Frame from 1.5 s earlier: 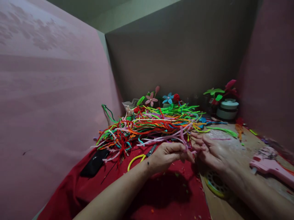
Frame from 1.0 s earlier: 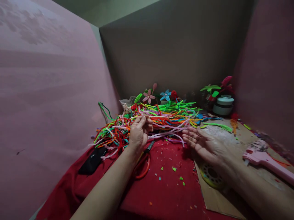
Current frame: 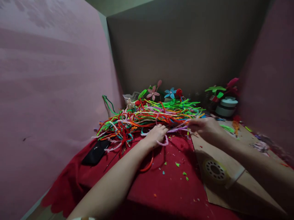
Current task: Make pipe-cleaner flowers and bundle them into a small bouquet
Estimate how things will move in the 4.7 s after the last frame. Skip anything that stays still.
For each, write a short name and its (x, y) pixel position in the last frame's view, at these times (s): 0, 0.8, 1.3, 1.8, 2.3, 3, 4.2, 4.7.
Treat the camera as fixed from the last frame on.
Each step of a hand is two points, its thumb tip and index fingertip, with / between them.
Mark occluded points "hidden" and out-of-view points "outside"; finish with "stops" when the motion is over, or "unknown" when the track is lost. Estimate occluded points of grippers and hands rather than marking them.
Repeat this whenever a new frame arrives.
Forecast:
bunch of purple pipe cleaners: (177, 128) (171, 116) (148, 122) (158, 131) (160, 136) (154, 111) (151, 132) (152, 133)
left hand: (165, 134)/(167, 133) (172, 125)/(172, 116) (147, 112)/(150, 115) (163, 122)/(160, 114) (165, 126)/(157, 116) (153, 112)/(155, 111) (153, 118)/(152, 114) (153, 119)/(151, 115)
right hand: (190, 126)/(187, 129) (183, 131)/(184, 137) (168, 124)/(170, 132) (156, 109)/(157, 107) (161, 98)/(159, 99) (155, 109)/(158, 113) (162, 110)/(162, 112) (171, 98)/(169, 98)

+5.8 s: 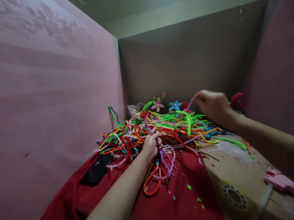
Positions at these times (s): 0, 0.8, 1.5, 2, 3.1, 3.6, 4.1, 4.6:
bunch of purple pipe cleaners: (158, 147) (166, 146) (165, 145) (144, 131) (144, 138) (137, 134) (124, 131) (122, 131)
bent green pipe cleaner: (188, 121) (187, 174) (188, 168) (188, 159) (182, 160) (155, 117) hidden hidden
left hand: (159, 132)/(158, 127) (171, 136)/(168, 138) (173, 136)/(170, 138) (145, 119)/(143, 122) (147, 129)/(145, 126) (137, 125)/(134, 122) (122, 122)/(120, 119) (122, 123)/(118, 120)
right hand: (199, 96)/(197, 97) (179, 156)/(176, 158) (178, 137)/(170, 132) (175, 128)/(174, 128) (178, 148)/(170, 148) (155, 127)/(162, 122) (154, 139)/(153, 123) (162, 126)/(158, 125)

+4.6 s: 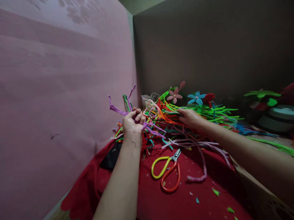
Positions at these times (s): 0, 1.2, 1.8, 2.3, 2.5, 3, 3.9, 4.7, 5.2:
bunch of purple pipe cleaners: (138, 121) (140, 121) (143, 125) (139, 125) (140, 125) (142, 116) (87, 123) (185, 143) (234, 174)
left hand: (138, 113)/(134, 109) (138, 110)/(137, 110) (145, 114)/(141, 114) (143, 113)/(140, 114) (143, 114)/(141, 114) (152, 110)/(151, 110) (95, 102)/(94, 102) (174, 110)/(179, 114) (212, 138)/(219, 134)
right hand: (180, 118)/(175, 117) (179, 111)/(177, 107) (160, 112)/(154, 113) (152, 121)/(153, 121) (152, 112)/(152, 113) (151, 113)/(149, 115) (175, 123)/(164, 116) (196, 145)/(188, 147) (219, 149)/(211, 161)

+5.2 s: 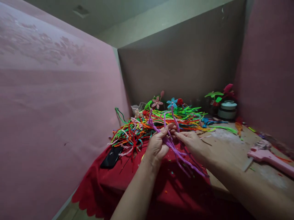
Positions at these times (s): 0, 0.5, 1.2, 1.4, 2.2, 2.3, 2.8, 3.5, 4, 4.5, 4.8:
bunch of purple pipe cleaners: (168, 139) (176, 142) (161, 138) (159, 137) (166, 140) (166, 140) (174, 142) stops
purple pipe cleaner: hidden hidden hidden hidden hidden hidden (165, 122) (161, 120) (160, 127) (161, 126) (162, 121)
left hand: (170, 128)/(173, 125) (174, 131)/(176, 127) (161, 126)/(164, 131) (156, 126)/(159, 130) (155, 134)/(152, 133) (154, 133)/(151, 132) (151, 129)/(146, 125) (159, 113)/(161, 116) (149, 117)/(150, 117) (166, 123)/(167, 122) (178, 131)/(180, 132)
right hand: (173, 133)/(172, 142) (172, 144)/(171, 144) (170, 148)/(174, 152) (173, 142)/(176, 146) (179, 139)/(175, 141) (180, 137)/(175, 139) (183, 126)/(179, 128) (178, 134)/(175, 141) (182, 131)/(176, 128) (182, 129)/(175, 124) (182, 131)/(176, 129)

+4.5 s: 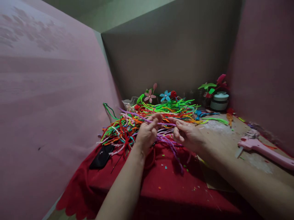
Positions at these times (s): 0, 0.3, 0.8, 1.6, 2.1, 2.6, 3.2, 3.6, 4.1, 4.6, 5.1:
purple pipe cleaner: (153, 122) (153, 116) (153, 118) (157, 118) (157, 118) (159, 118) (163, 119) (159, 116) (167, 118) (163, 121) (167, 121)
left hand: (158, 118)/(159, 116) (171, 126)/(173, 126) (169, 124)/(168, 127) (168, 123)/(164, 130) (167, 123)/(164, 130) (170, 125)/(167, 130) (173, 130)/(174, 132) (172, 131)/(174, 134) (171, 131)/(173, 135) (170, 132)/(173, 135) (146, 154)/(146, 155)
right hand: (175, 123)/(168, 119) (175, 125)/(168, 124) (173, 133)/(170, 134) (171, 131)/(171, 134) (172, 131)/(172, 132) (173, 131)/(173, 133) (174, 128)/(175, 130) (176, 131)/(173, 133) (174, 131)/(172, 131) (174, 129)/(173, 130) (177, 126)/(177, 127)

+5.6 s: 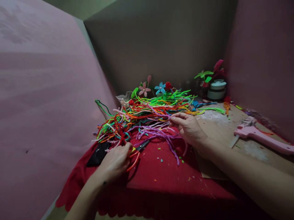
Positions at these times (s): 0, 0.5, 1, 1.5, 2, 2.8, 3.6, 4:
scissors with red and yellow handles: (135, 153) (154, 139) (160, 136) (161, 134) (161, 135) (147, 151) (127, 146) (127, 146)
left hand: (127, 158)/(130, 155) (148, 148)/(153, 133) (155, 143)/(158, 130) (155, 141)/(159, 129) (157, 140)/(159, 130) (142, 155)/(150, 144) (161, 109)/(161, 111) (163, 113)/(162, 116)
right hand: (171, 118)/(172, 118) (171, 119)/(171, 119) (171, 120)/(170, 120) (171, 121)/(173, 121) (170, 123)/(172, 123) (172, 119)/(175, 119) (169, 123)/(170, 123) (166, 126)/(165, 130)

